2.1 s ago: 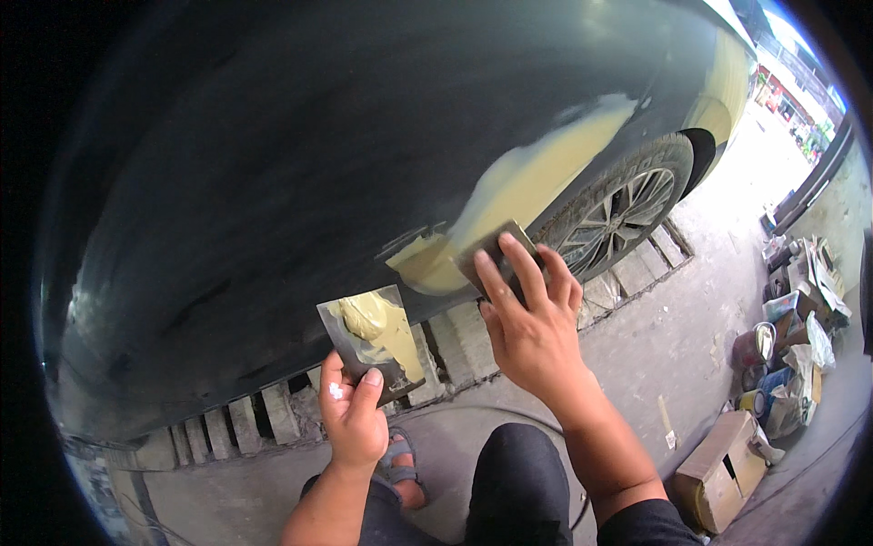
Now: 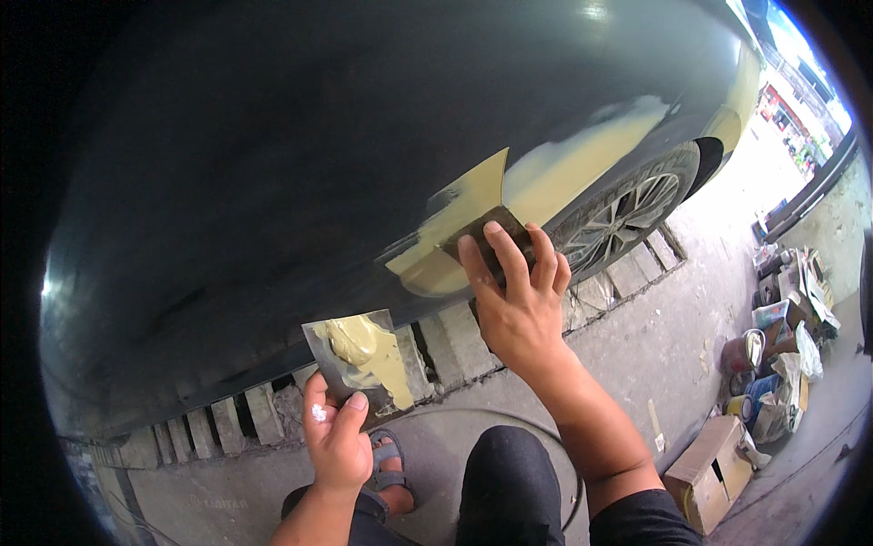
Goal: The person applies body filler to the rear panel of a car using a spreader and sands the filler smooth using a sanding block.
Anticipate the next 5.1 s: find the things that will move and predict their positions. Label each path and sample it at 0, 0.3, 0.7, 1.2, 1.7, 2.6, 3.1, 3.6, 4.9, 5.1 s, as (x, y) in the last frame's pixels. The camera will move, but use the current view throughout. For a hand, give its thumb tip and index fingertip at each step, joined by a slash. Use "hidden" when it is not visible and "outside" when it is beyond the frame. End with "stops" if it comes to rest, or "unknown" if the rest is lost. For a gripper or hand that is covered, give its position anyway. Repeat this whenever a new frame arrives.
metal palette with yellow body filler: (359, 366) (357, 369) (354, 373) (363, 373) (366, 360) (364, 363) (391, 365) (375, 352) (345, 354) (347, 354)
small dark filler spreader: (491, 246) (496, 259) (505, 269) (530, 276) (470, 333) (533, 249) (458, 397) (455, 362) (532, 207) (557, 151)
left hand: (360, 400)/(343, 358) (357, 405)/(341, 361) (355, 410)/(337, 365) (362, 409)/(347, 363) (364, 401)/(344, 344) (364, 396)/(346, 350) (393, 401)/(372, 344) (383, 400)/(357, 353) (349, 390)/(327, 352) (352, 393)/(326, 350)
right hand: (490, 286)/(469, 244) (495, 291)/(477, 260) (504, 294)/(486, 267) (527, 303)/(511, 275) (490, 375)/(472, 332) (535, 281)/(516, 244) (488, 442)/(467, 392) (467, 411)/(453, 377) (532, 253)/(515, 207) (553, 213)/(541, 159)

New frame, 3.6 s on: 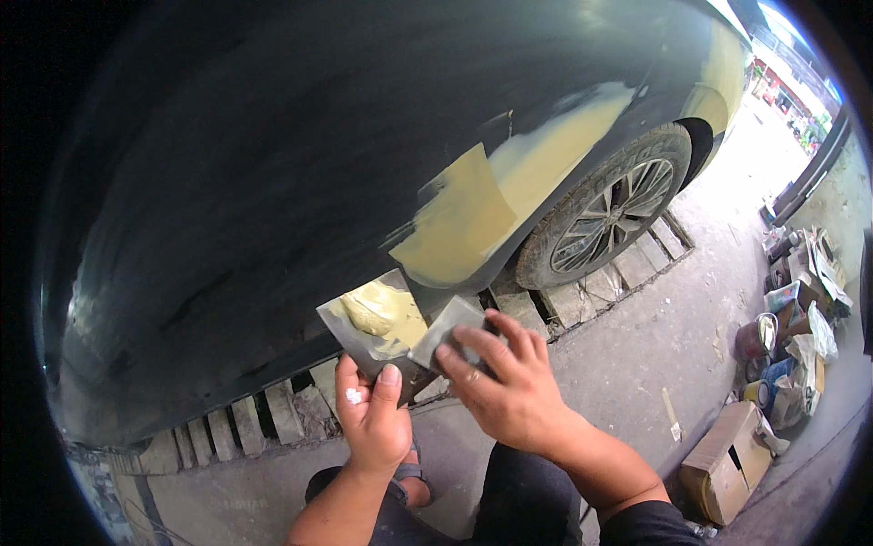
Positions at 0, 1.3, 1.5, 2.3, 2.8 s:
metal palette with yellow body filler: (381, 329) (355, 334) (357, 335) (360, 335) (372, 338)
small dark filler spreader: (453, 337) (513, 194) (527, 142) (524, 197) (547, 219)
left hand: (388, 372)/(365, 331) (358, 366)/(339, 333) (361, 369)/(338, 332) (363, 368)/(341, 331) (373, 369)/(352, 329)
right hand: (467, 385)/(450, 350) (517, 235)/(497, 194) (531, 197)/(513, 150) (527, 236)/(505, 198) (544, 249)/(527, 220)

